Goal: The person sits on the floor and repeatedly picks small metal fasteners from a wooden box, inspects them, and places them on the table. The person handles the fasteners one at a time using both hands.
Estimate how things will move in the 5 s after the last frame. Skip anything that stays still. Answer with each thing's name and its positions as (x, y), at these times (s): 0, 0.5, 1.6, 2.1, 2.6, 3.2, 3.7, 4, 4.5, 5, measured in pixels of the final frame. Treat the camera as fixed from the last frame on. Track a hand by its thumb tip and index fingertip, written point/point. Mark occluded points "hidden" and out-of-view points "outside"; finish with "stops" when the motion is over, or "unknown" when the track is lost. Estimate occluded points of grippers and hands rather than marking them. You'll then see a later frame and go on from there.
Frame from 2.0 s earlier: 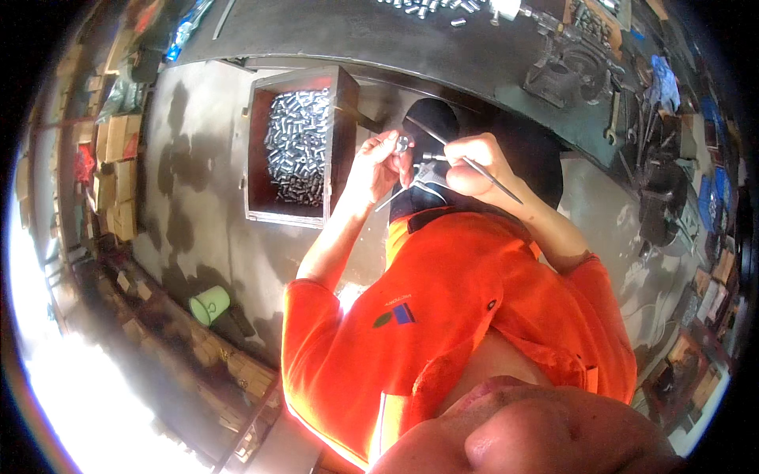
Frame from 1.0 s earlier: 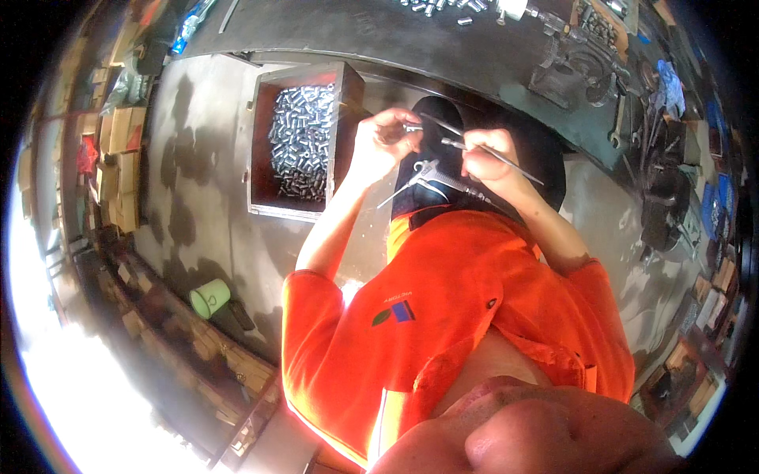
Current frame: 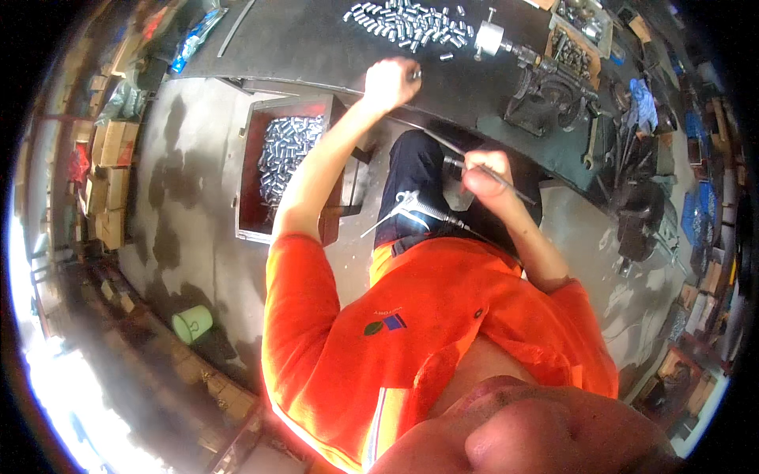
long thin metal file: (479, 166) (474, 176) (457, 182) (441, 184) (456, 175) (441, 185) (471, 182) (471, 185) (465, 185) (462, 188)
short metal plug gauge: (454, 162) (448, 175) (431, 182) (413, 178) (430, 172) (410, 184) (441, 181) (442, 183) (438, 186) (437, 188)
small silver fastener: hidden hidden (300, 154) (401, 177) (406, 164) (394, 166) (389, 93) (383, 22) hidden hidden
left hand: (413, 80)/(412, 70) (312, 92)/(307, 81) (311, 154)/(306, 151) (410, 181)/(408, 168) (415, 170)/(417, 162) (403, 170)/(403, 154) (398, 94)/(389, 84) (399, 21)/(394, 14) (287, 155)/(287, 153) (309, 152)/(302, 150)
right hand: (464, 178)/(475, 184) (460, 187)/(471, 191) (445, 195)/(458, 195) (427, 191)/(437, 191) (443, 184)/(451, 187) (425, 193)/(436, 193) (458, 194)/(469, 196) (459, 192)/(468, 194) (451, 202)/(465, 200) (452, 202)/(464, 203)

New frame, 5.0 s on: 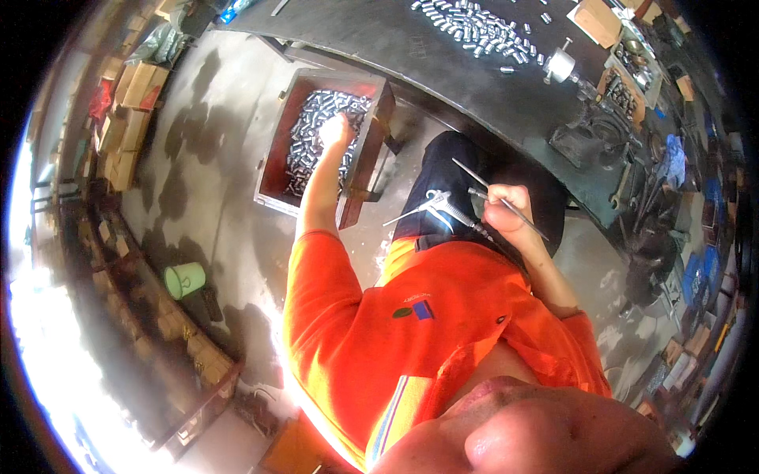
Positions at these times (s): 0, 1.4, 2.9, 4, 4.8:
small silver fastener: hidden (455, 166) (456, 68) hidden hidden
left hand: (348, 128)/(342, 125) (462, 175)/(466, 166) (463, 72)/(456, 63) (331, 130)/(319, 128) (393, 131)/(398, 121)
right hand: (489, 210)/(500, 214) (480, 191)/(489, 196) (495, 211)/(506, 214) (484, 212)/(494, 215) (483, 205)/(493, 206)

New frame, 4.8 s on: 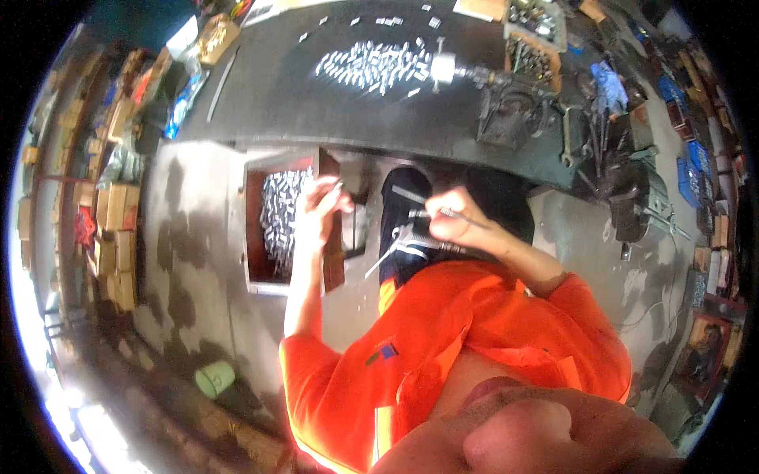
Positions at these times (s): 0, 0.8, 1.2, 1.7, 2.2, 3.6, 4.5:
long thin metal file: (445, 210) (441, 208) (461, 200) (442, 214) (477, 191) (480, 187) (453, 202)
short metal plug gauge: (419, 213) (418, 205) (433, 202) (411, 218) (449, 191) (439, 197) (427, 206)
small silver fastener: (338, 186) (404, 202) (383, 189) (385, 201) (390, 103) hidden hidden
left hand: (335, 192)/(337, 182) (409, 206)/(411, 199) (394, 194)/(392, 183) (391, 199)/(392, 186) (393, 104)/(391, 93) (423, 202)/(429, 200) (365, 404)/(364, 364)
right hand: (433, 226)/(443, 223) (423, 216)/(437, 215) (446, 215)/(458, 215) (424, 227)/(439, 225) (465, 203)/(475, 206) (444, 197)/(460, 203) (440, 214)/(452, 220)

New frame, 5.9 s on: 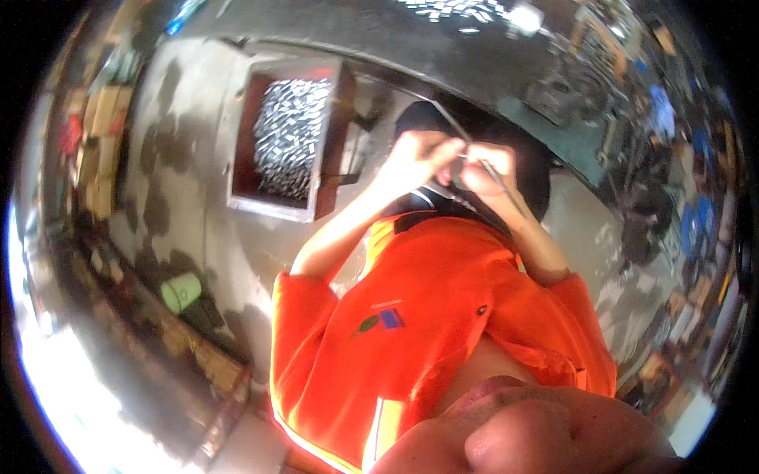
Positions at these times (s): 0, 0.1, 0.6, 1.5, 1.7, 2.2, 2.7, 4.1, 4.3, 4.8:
long thin metal file: (480, 159) (487, 159) (477, 151) (482, 153) (479, 155) (475, 157) (459, 163) (455, 168) (452, 165) (500, 150)
short metal plug gauge: hidden hidden (448, 150) (462, 154) (456, 155) (449, 157) (430, 162) (420, 170) (422, 165) (469, 139)
small silver fastener: hidden hidden hidden hidden hidden (304, 131) (407, 159) (398, 154) (409, 146) outside
left hand: (460, 145)/(452, 165) (464, 153)/(461, 167) (428, 144)/(437, 143) (304, 136)/(306, 126) (305, 157)/(302, 146) (314, 139)/(317, 140) (402, 147)/(413, 162) (403, 154)/(407, 141) (411, 146)/(415, 131) (440, 12)/outside
right hand: (461, 166)/(471, 172) (464, 163)/(474, 174) (460, 160)/(473, 169) (478, 164)/(492, 171) (473, 166)/(486, 173) (463, 168)/(478, 174) (443, 174)/(457, 176) (435, 176)/(444, 182) (438, 171)/(448, 172) (482, 159)/(497, 163)

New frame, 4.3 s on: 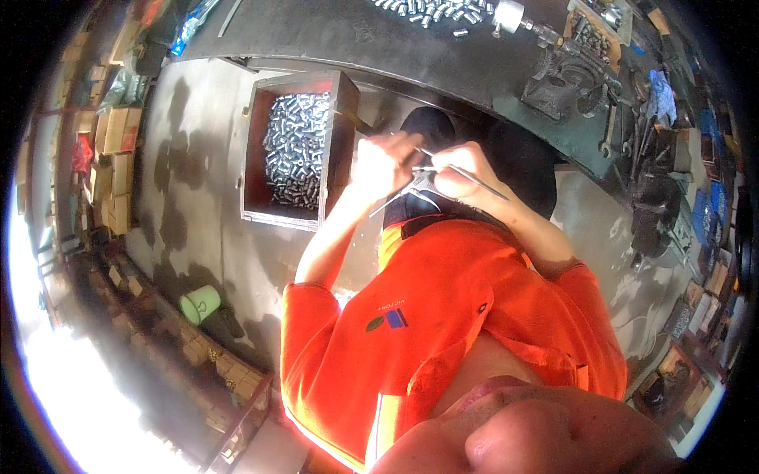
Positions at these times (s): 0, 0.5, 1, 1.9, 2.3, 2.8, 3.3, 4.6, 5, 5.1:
long thin metal file: (453, 167) (499, 149) (474, 156) (482, 150) (485, 152) (473, 152) (464, 161) (453, 164) (508, 152) (506, 150)
short metal plug gauge: (423, 169) (468, 141) (464, 144) (458, 150) (465, 152) (444, 151) (438, 159) (422, 164) (482, 148) (478, 149)
small silver fastener: (412, 152) (410, 6) hidden hidden hidden hidden hidden hidden hidden hidden
small silver fastener: hidden hidden hidden hidden hidden (378, 137) (422, 156) (412, 150) (429, 52) (427, 23)
left hand: (414, 151)/(416, 136) (429, 17)/(424, 4) (452, 141)/(459, 151) (324, 149)/(321, 143) (323, 152)/(316, 154) (364, 137)/(368, 125) (421, 149)/(426, 155) (421, 150)/(421, 135) (427, 57)/(429, 43) (428, 32)/(428, 18)
right hand: (440, 174)/(450, 175) (482, 159)/(497, 162) (463, 157)/(474, 162) (473, 160)/(487, 167) (476, 160)/(489, 167) (460, 164)/(473, 169) (453, 175)/(469, 173) (436, 175)/(445, 175) (492, 164)/(502, 171) (492, 165)/(503, 172)

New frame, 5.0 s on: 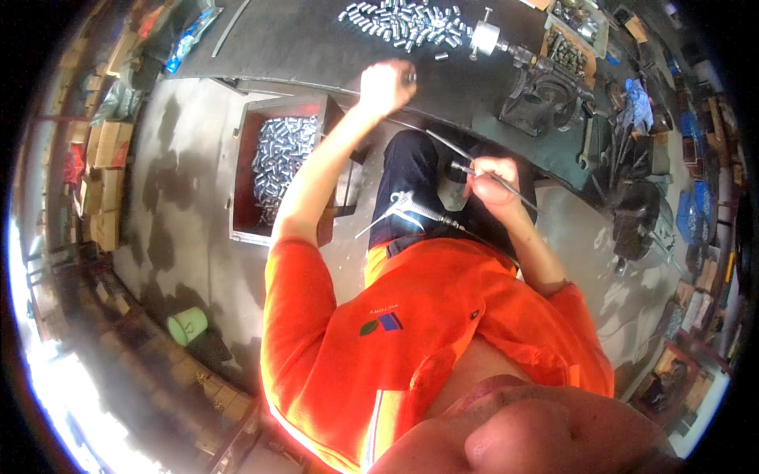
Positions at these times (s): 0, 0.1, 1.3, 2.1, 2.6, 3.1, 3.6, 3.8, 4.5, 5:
long thin metal file: (486, 171) (484, 169) (471, 177) (468, 181) (465, 182) (445, 192) (435, 198) (442, 190) (446, 204) (480, 187)
short metal plug gauge: (461, 168) (458, 169) (448, 177) (443, 181) (440, 182) (419, 190) (414, 191) (417, 192) (422, 211) (450, 185)
small silver fastener: (410, 77) (409, 49) hidden hidden hidden hidden hidden hidden hidden hidden
small silver fastener: hidden hidden hidden hidden (288, 171) (391, 190) (401, 189) (401, 189) (380, 173) (373, 142)
left hand: (409, 82)/(411, 69) (410, 58)/(410, 44) (299, 188)/(291, 182) (296, 191)/(299, 177) (299, 171)/(296, 167) (378, 176)/(392, 195) (404, 197)/(405, 185) (406, 197)/(406, 183) (385, 179)/(388, 166) (381, 147)/(376, 138)
right hand: (471, 183)/(481, 189) (471, 184)/(482, 190) (458, 189)/(471, 193) (456, 195)/(469, 196) (452, 197)/(464, 197) (430, 205)/(448, 204) (420, 208)/(429, 204) (426, 204)/(442, 204) (436, 218)/(450, 215) (463, 201)/(481, 200)

